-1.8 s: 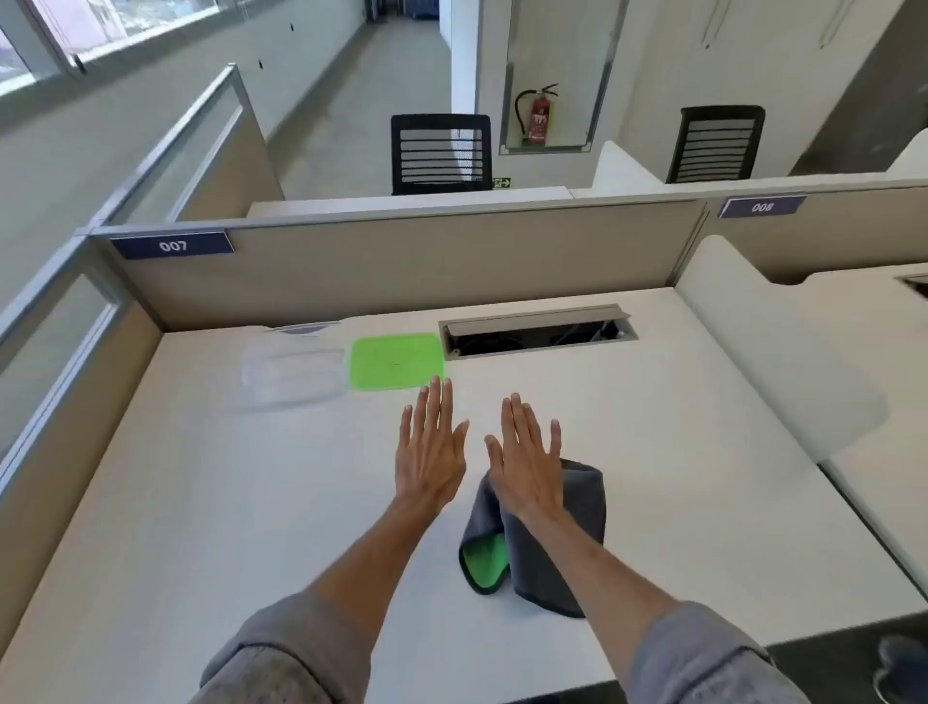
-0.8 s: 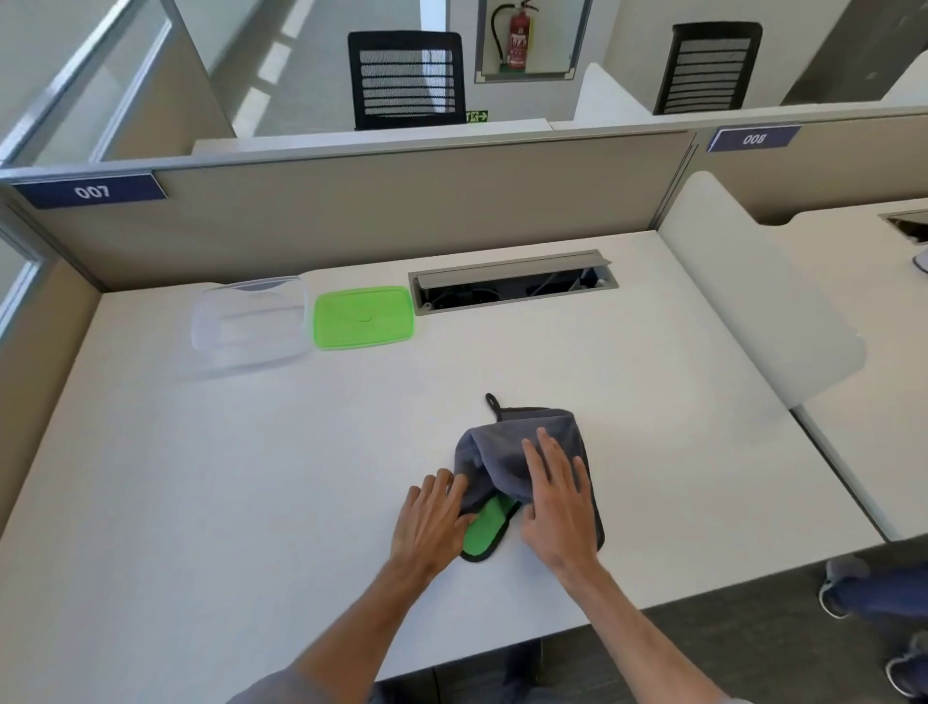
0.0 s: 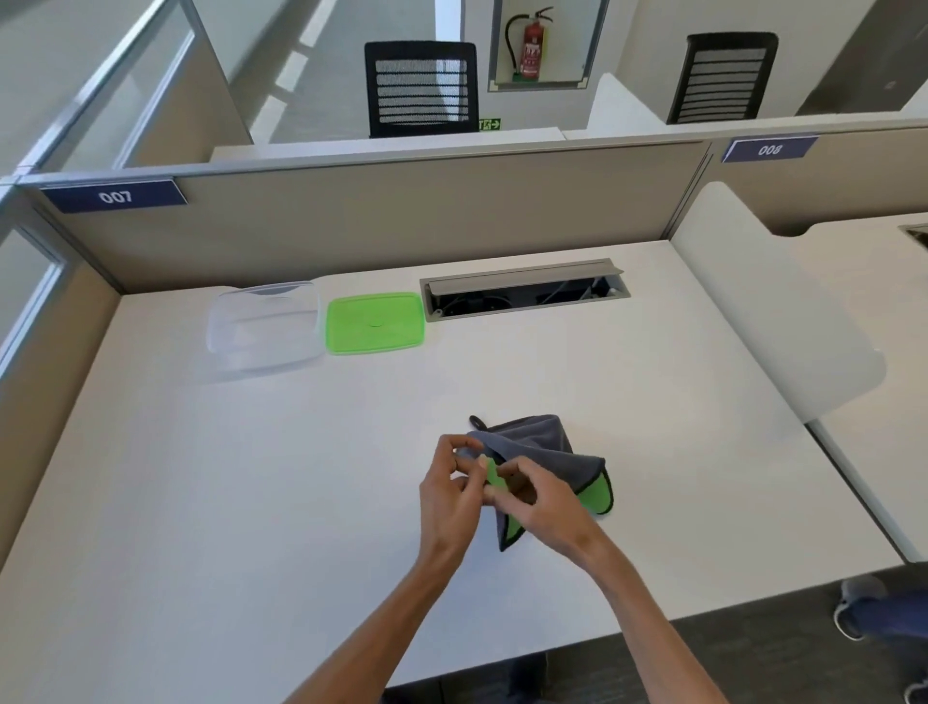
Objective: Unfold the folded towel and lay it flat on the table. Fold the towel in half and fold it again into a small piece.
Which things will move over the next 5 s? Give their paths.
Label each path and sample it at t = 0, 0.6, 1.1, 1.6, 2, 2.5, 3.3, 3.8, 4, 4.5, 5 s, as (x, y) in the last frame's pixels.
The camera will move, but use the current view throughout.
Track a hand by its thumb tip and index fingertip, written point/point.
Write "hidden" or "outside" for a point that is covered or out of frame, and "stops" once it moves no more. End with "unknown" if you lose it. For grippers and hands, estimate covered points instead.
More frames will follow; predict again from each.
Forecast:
grey and green towel: (539, 467) (510, 466) (527, 423) (501, 405) (478, 392) (459, 275) (477, 469) (474, 456) (472, 436) (471, 396) (468, 382)
left hand: (480, 458)/(479, 450) (508, 395)/(510, 378) (485, 366)/(474, 358) (360, 409)/(365, 407) (360, 326)/(361, 329) (338, 240)/(344, 237) (387, 578)/(401, 559) (393, 559)/(400, 554) (386, 510)/(390, 504) (384, 380)/(383, 381) (385, 360)/(385, 363)
right hand: (481, 489)/(490, 484) (537, 393)/(533, 406) (551, 297)/(563, 322) (621, 325)/(618, 346) (604, 298)/(604, 317) (649, 237)/(639, 227) (599, 570)/(582, 555) (590, 542)/(580, 535) (589, 497)/(581, 485) (573, 385)/(565, 377) (560, 363)/(553, 357)

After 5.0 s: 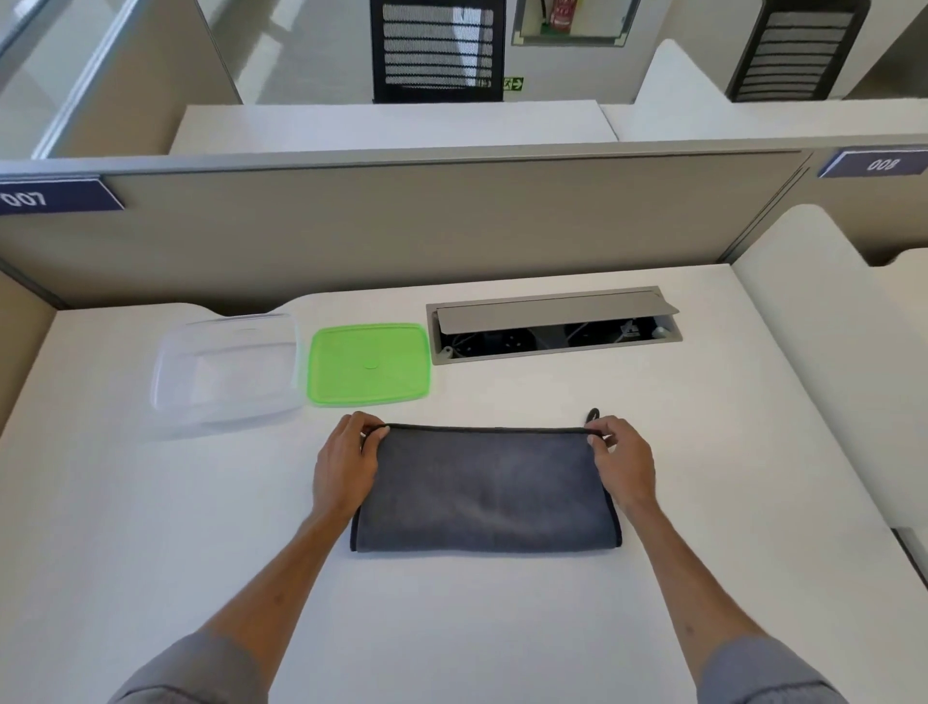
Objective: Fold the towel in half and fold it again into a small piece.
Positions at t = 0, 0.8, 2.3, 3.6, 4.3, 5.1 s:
grey and green towel: (486, 488) (484, 494) (468, 535) (412, 521) (413, 535) (392, 560)
left hand: (379, 429)/(380, 432) (425, 514)/(418, 468) (471, 512)/(487, 531) (361, 515)/(343, 487) (418, 505)/(418, 446) (360, 536)/(356, 516)
right hand: (598, 441)/(590, 432) (550, 511)/(561, 468) (533, 529)/(549, 533) (418, 605)/(432, 530) (436, 570)/(458, 571) (444, 529)/(447, 530)

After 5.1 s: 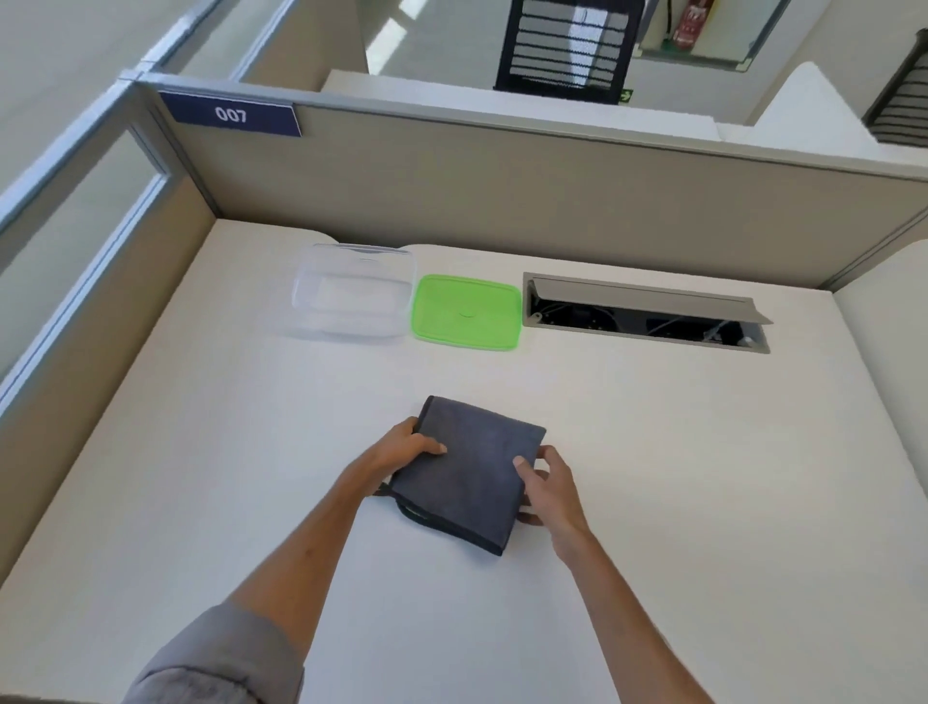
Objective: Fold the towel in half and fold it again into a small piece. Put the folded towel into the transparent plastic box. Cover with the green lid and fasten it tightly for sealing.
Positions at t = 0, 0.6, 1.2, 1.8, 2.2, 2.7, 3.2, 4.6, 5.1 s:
grey and green towel: (467, 473) (381, 375) (324, 229) (329, 246) (330, 260) (321, 258) (336, 271) (325, 270) (325, 270)
green plastic lid: (465, 312) (465, 312) (465, 312) (465, 312) (465, 312) (465, 312) (465, 312) (439, 336) (363, 297)
left hand: (444, 445)/(438, 432) (358, 354)/(362, 343) (305, 241)/(306, 222) (308, 264)/(304, 253) (311, 283)/(298, 274) (325, 245)/(335, 232) (321, 276)/(332, 269) (404, 328)/(409, 309) (307, 263)/(307, 256)
right hand: (518, 457)/(520, 459) (457, 393)/(460, 383) (402, 255)/(407, 249) (395, 272)/(404, 270) (395, 300)/(415, 269) (396, 273)/(387, 255) (399, 289)/(389, 278) (447, 311)/(437, 306) (410, 276)/(424, 264)

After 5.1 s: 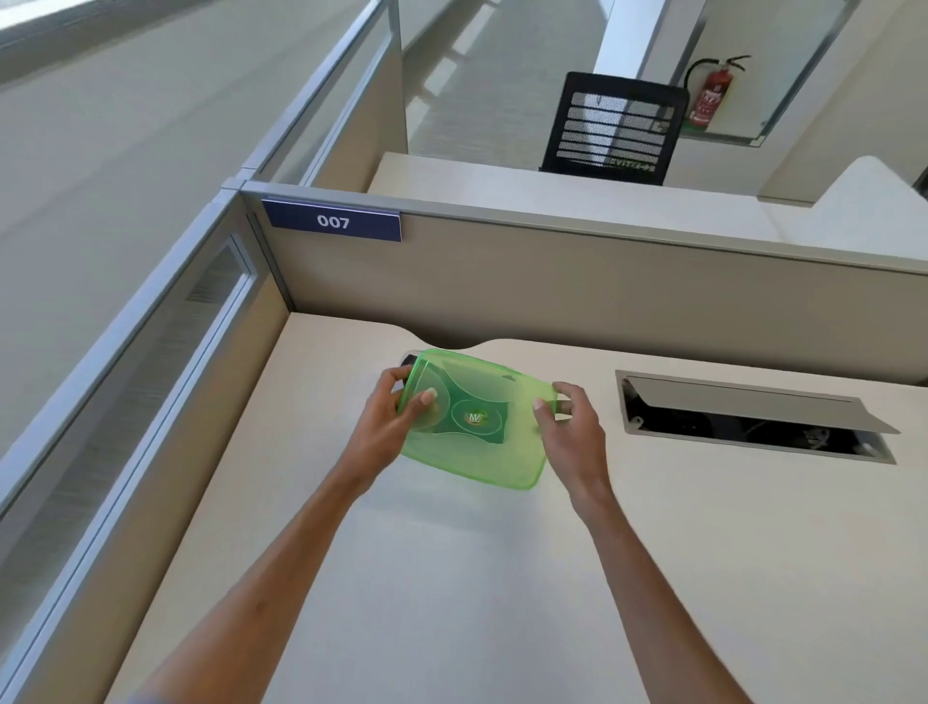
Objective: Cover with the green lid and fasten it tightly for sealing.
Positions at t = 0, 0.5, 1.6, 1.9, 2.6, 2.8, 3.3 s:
green plastic lid: (476, 418) (455, 400) (452, 397) (458, 397) stops
left hand: (431, 391)/(425, 378) (410, 378)/(394, 366) (387, 405)/(384, 398) (394, 409)/(390, 414) (398, 356)/(395, 363) (410, 347)/(408, 361) (405, 356)/(405, 365)
right hand: (541, 404)/(551, 388) (514, 391)/(515, 389) (506, 441)/(511, 445) (515, 444)/(513, 458) (524, 386)/(528, 401) (521, 368)/(517, 371) (515, 373)/(521, 378)

